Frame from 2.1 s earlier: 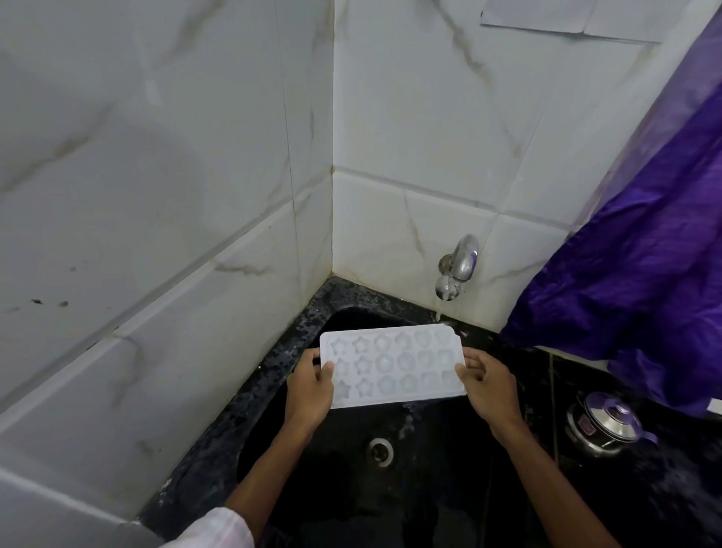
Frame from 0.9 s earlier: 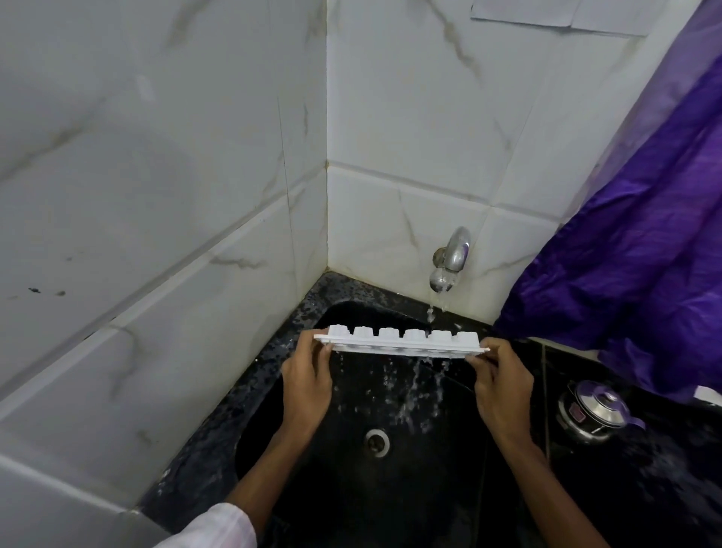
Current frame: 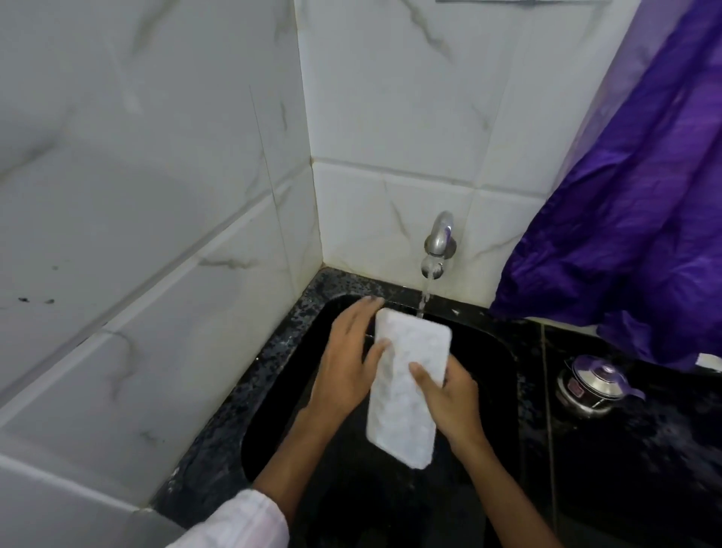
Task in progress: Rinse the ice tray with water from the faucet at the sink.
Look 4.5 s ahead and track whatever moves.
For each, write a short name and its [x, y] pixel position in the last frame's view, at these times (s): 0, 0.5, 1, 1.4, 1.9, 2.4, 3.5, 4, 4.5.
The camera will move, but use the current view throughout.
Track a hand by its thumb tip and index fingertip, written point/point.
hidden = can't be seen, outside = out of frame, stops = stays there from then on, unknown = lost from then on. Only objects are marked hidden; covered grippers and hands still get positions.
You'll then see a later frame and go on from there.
white plastic ice tray: [407, 386] [407, 358] [374, 339] [374, 332] [371, 328] [370, 323] [369, 316] stops
left hand: [381, 335]/[376, 302] [344, 363]/[356, 357] [314, 332]/[329, 332] [318, 328]/[333, 327] [316, 323]/[330, 322] [318, 320]/[331, 316] [312, 314]/[325, 308] stops
right hand: [416, 361]/[420, 351] [436, 358]/[438, 348] [427, 321]/[426, 310] [418, 314]/[421, 308] [411, 310]/[419, 304] [412, 307]/[418, 297] [415, 312]/[419, 308] stops

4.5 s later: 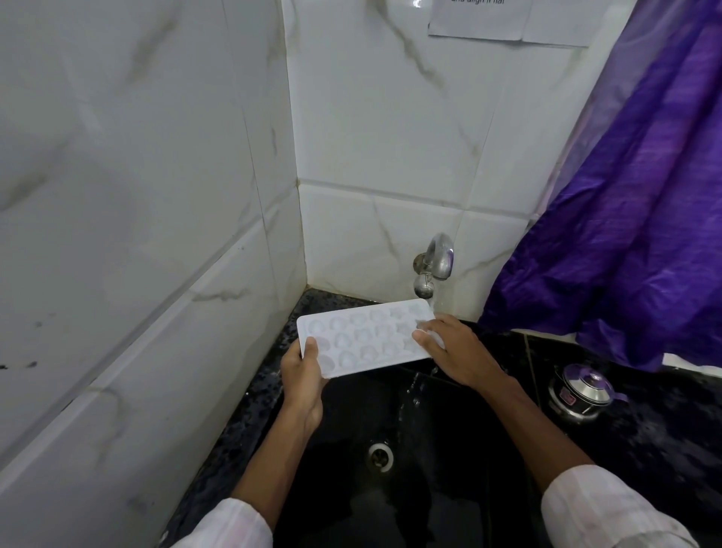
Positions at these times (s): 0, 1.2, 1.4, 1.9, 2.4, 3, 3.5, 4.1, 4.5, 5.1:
white plastic ice tray: [370, 338] [367, 327] [366, 330] [370, 332] [385, 358] [396, 351] [405, 360] [401, 362] [394, 352] [391, 352]
left hand: [311, 339]/[322, 333] [307, 331]/[317, 324] [308, 334]/[316, 327] [310, 336]/[319, 328] [323, 359]/[335, 352] [317, 357]/[321, 346] [322, 370]/[326, 357] [339, 353]/[338, 334] [338, 345]/[341, 335] [335, 343]/[337, 331]
right hand: [418, 332]/[417, 327] [415, 334]/[419, 329] [416, 335]/[417, 326] [420, 341]/[423, 338] [449, 347]/[442, 341] [463, 358]/[465, 354] [475, 363]/[474, 359] [468, 358]/[470, 342] [436, 338]/[433, 326] [418, 334]/[413, 333]

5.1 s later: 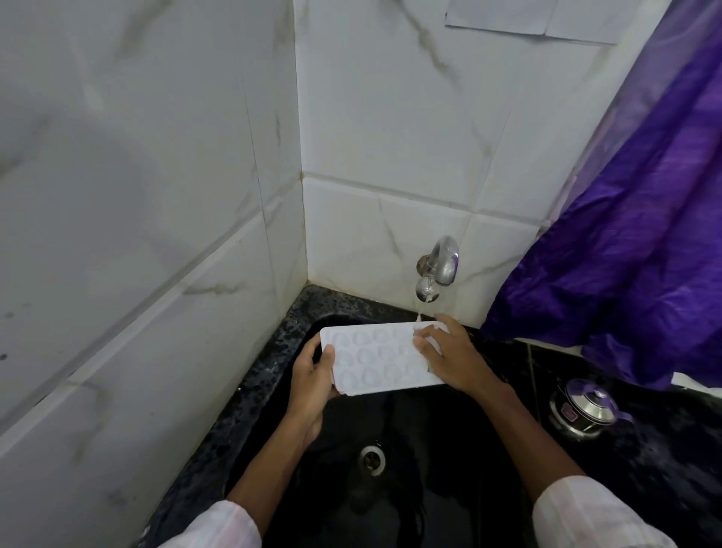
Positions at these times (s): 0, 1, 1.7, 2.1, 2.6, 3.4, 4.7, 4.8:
white plastic ice tray: [388, 357] [391, 357] [389, 350] [388, 336] [384, 337] [389, 342] [385, 325] [384, 324]
left hand: [330, 345]/[334, 332] [331, 346]/[335, 331] [329, 340]/[332, 326] [326, 331]/[328, 318] [322, 333]/[324, 321] [326, 336]/[328, 323] [322, 324]/[324, 312] [322, 324]/[323, 312]
right hand: [417, 339]/[412, 338] [427, 339]/[419, 338] [427, 329]/[423, 327] [432, 325]/[422, 329] [427, 329]/[415, 328] [431, 335]/[418, 336] [438, 329]/[425, 331] [437, 328]/[425, 329]

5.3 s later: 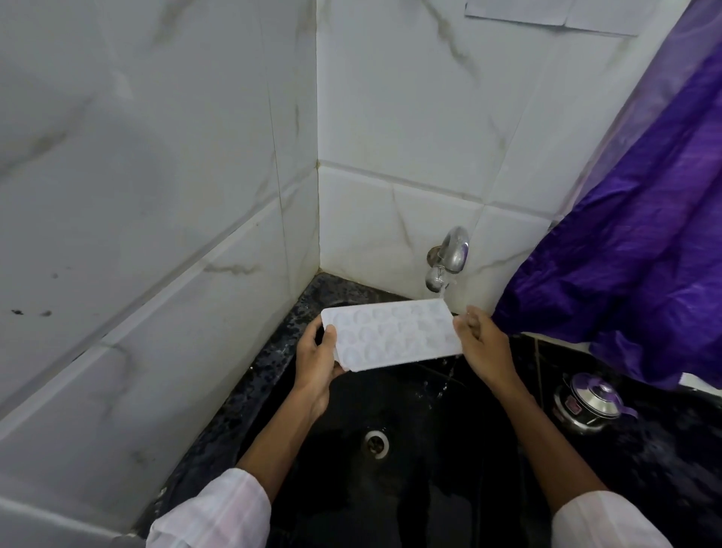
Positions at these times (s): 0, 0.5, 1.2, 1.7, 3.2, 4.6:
white plastic ice tray: [393, 334] [409, 364] [419, 358] [421, 376] [416, 327] [425, 310]
left hand: [331, 325]/[334, 314] [343, 350]/[348, 335] [342, 355]/[347, 341] [352, 356]/[356, 339] [357, 312]/[361, 306] [360, 301]/[366, 296]
right hand: [456, 319]/[465, 307] [472, 359]/[471, 354] [483, 375]/[484, 366] [488, 376]/[485, 373] [444, 314]/[433, 310] [446, 309]/[433, 308]

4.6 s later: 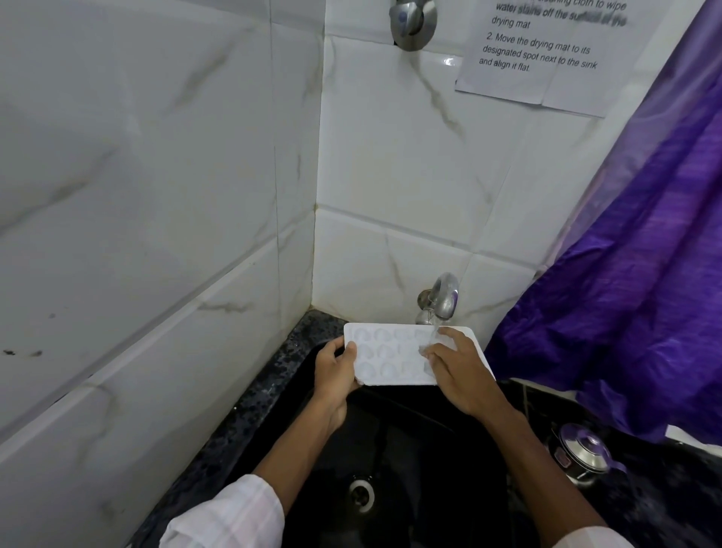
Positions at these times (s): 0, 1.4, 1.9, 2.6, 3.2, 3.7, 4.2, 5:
white plastic ice tray: [415, 355] [404, 347] [403, 357] [410, 405] [415, 396] [387, 413] [370, 429] [403, 397]
left hand: [351, 343]/[357, 338] [344, 337]/[349, 333] [342, 345]/[346, 339] [343, 391]/[346, 381] [340, 383]/[346, 371] [324, 395]/[329, 392] [308, 412]/[311, 408] [340, 379]/[342, 376]
right hand: [436, 354]/[423, 353] [433, 361]/[417, 360] [441, 373]/[423, 379] [471, 420]/[474, 407] [478, 417]/[481, 408] [470, 400]/[467, 379] [429, 324]/[426, 322] [464, 413]/[470, 408]

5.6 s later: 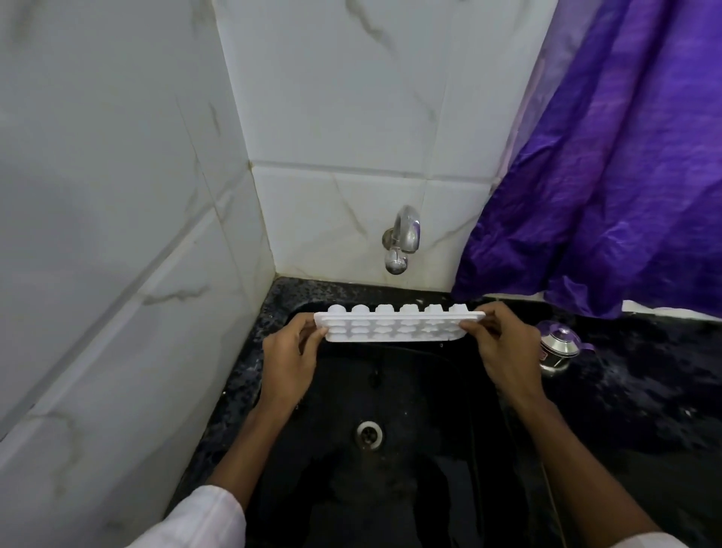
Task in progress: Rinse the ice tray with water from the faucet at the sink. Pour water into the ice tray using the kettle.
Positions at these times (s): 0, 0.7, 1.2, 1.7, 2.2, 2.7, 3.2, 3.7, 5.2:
white plastic ice tray: [398, 324] [413, 340] [423, 361] [431, 386] [464, 415] [596, 447] [638, 446] stops
small steel kettle: [557, 349] [557, 349] [557, 349] [557, 349] [557, 349] [557, 349] [557, 349] [557, 349] [594, 343]
left hand: [321, 328]/[322, 321] [326, 349]/[328, 339] [329, 370]/[332, 357] [333, 397]/[334, 384] [373, 394]/[375, 383] [499, 410]/[495, 402] [539, 427]/[536, 412] [539, 432]/[535, 417] [536, 460]/[540, 449]
right hand: [463, 321]/[469, 318] [480, 338]/[484, 338] [490, 355]/[492, 355] [491, 377]/[500, 379] [533, 411]/[540, 400] [669, 452]/[674, 439] [696, 449]/[691, 436] [690, 449]/[683, 435] [617, 323]/[627, 345]

